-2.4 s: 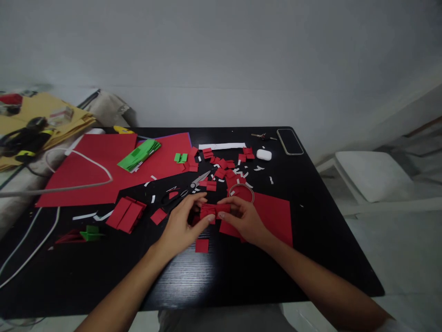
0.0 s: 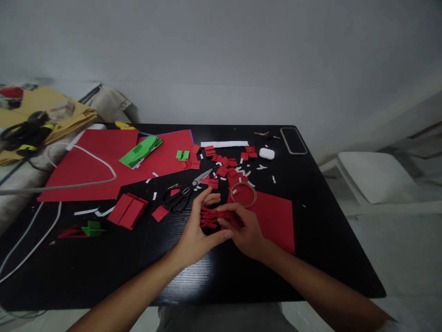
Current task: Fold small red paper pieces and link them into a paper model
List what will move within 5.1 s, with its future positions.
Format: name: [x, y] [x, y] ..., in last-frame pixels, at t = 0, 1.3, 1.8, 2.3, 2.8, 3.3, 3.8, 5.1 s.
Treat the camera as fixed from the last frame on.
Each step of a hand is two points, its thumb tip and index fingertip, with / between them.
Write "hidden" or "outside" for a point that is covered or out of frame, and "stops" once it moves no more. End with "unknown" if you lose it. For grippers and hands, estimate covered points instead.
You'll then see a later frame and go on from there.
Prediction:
bundle of folded red paper pieces: [213, 218] [220, 217] [217, 216] [216, 212] [215, 212] [220, 212] [219, 213] [220, 209]
small stack of folded red paper strips: [121, 208] [121, 208] [121, 208] [121, 207] [121, 218] [215, 210] [216, 213] hidden
left hand: [230, 230]/[212, 190] [216, 220]/[223, 206] [218, 226]/[218, 200] [128, 205]/[119, 204] [120, 207]/[113, 209] [212, 222]/[222, 215] [218, 222]/[223, 209] [216, 219]/[222, 208]
right hand: [219, 219]/[218, 212] [218, 218]/[220, 201] [219, 213]/[221, 204] [220, 208]/[223, 202] [220, 208]/[224, 202] [217, 214]/[221, 207] [221, 211]/[223, 204] [228, 202]/[223, 199]

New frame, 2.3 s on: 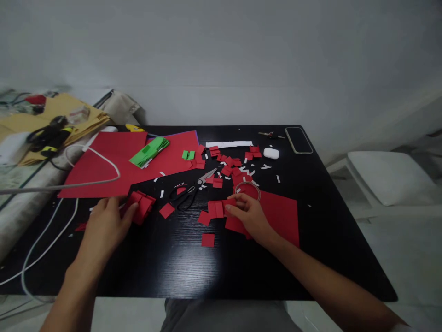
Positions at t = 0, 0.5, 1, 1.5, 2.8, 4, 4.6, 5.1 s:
small stack of folded red paper strips: [131, 203] [131, 213] [219, 206] [220, 210] hidden hidden hidden hidden
small stack of folded red paper strips: [144, 209] [144, 209] [144, 209] [144, 209] [144, 209] [144, 209] [144, 209] [155, 215]
left hand: [137, 202]/[129, 200] [130, 203]/[124, 206] [216, 219]/[226, 212] [222, 219]/[227, 206] [220, 216]/[226, 205] [222, 214]/[213, 211] [189, 206]/[181, 199] [155, 214]/[146, 219]
right hand: [225, 205]/[228, 201] [225, 206]/[228, 201] [222, 212]/[226, 205] [225, 209]/[227, 202] [232, 199]/[227, 197] [223, 215]/[223, 202] [223, 211]/[227, 205] [223, 208]/[229, 202]

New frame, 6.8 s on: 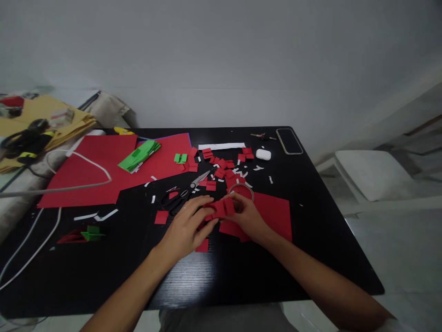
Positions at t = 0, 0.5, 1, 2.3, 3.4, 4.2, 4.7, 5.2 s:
left hand: [214, 220]/[216, 213] [216, 222]/[215, 213] [216, 223]/[213, 214] [213, 218]/[213, 211] [212, 219]/[206, 206] [210, 214]/[207, 210] stops
right hand: [218, 216]/[222, 204] [217, 213]/[220, 205] [218, 213]/[218, 204] [223, 203]/[217, 197] [218, 214]/[218, 202] [221, 215]/[216, 207] [217, 214]/[216, 211] [215, 215]/[217, 211]

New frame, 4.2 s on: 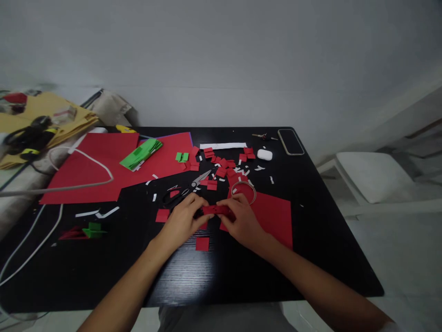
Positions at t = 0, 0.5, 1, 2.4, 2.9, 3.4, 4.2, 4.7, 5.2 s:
left hand: [211, 213]/[208, 209] [212, 213]/[208, 212] [212, 213]/[209, 212] [211, 213]/[205, 211] [212, 211]/[207, 208] [217, 223]/[218, 198] [223, 226]/[222, 206] [224, 226]/[224, 203] [222, 225]/[227, 199]
right hand: [222, 214]/[217, 206] [218, 213]/[217, 210] [215, 214]/[217, 211] [218, 211]/[216, 212] [217, 210]/[215, 203] [216, 213]/[215, 206] [218, 217]/[223, 202] stops

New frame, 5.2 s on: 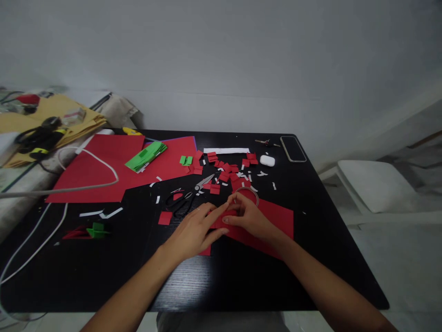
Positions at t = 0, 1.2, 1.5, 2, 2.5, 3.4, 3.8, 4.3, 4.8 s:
bundle of folded red paper pieces: [223, 220] [222, 220] [222, 220] [221, 221] [216, 217] [219, 214] [217, 212] [217, 211] [225, 206]
left hand: [225, 230]/[230, 204] [225, 230]/[226, 212] [219, 224]/[221, 215] [218, 223]/[217, 223] [216, 217]/[216, 218] [221, 222]/[219, 209] [220, 217]/[217, 214] [220, 217]/[218, 213] [224, 216]/[227, 203]
right hand: [222, 221]/[229, 205] [221, 222]/[228, 207] [220, 223]/[227, 212] [220, 225]/[223, 211] [218, 224]/[225, 205] [222, 215]/[227, 209] [221, 216]/[226, 210] [222, 215]/[227, 208] [224, 212]/[231, 207]

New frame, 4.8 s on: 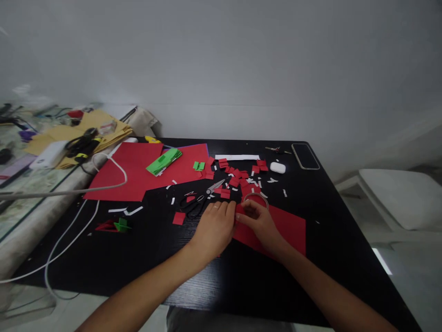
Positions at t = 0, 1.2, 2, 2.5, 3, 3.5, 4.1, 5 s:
bundle of folded red paper pieces: [235, 210] [171, 164] [170, 168] stops
thin roll of tape: [255, 204] [255, 200] [255, 201] [274, 190] [284, 194] [289, 196] [289, 196] hidden
small folded green paper piece: [199, 166] [199, 166] [212, 161] [219, 158] [223, 162] [218, 166] [213, 210] [201, 217]
wide red paper strip: [247, 212] [247, 212] [247, 212] [247, 212] [247, 212] [247, 212] [249, 212] [271, 183]
small folded red paper piece: hidden hidden hidden [224, 162] [227, 165] [226, 168] [220, 204] [214, 208]
left hand: [233, 219]/[236, 207] [176, 170]/[168, 163] [203, 166]/[199, 164] [214, 155]/[219, 152] [222, 160]/[222, 162] [220, 162]/[217, 167] [211, 202]/[211, 200] unknown
right hand: [233, 215]/[240, 211] [244, 202]/[246, 201] [254, 205]/[252, 185] [272, 190]/[274, 176] [280, 198]/[276, 186] [269, 196]/[266, 188] [254, 239]/[247, 209] [276, 187]/[278, 187]

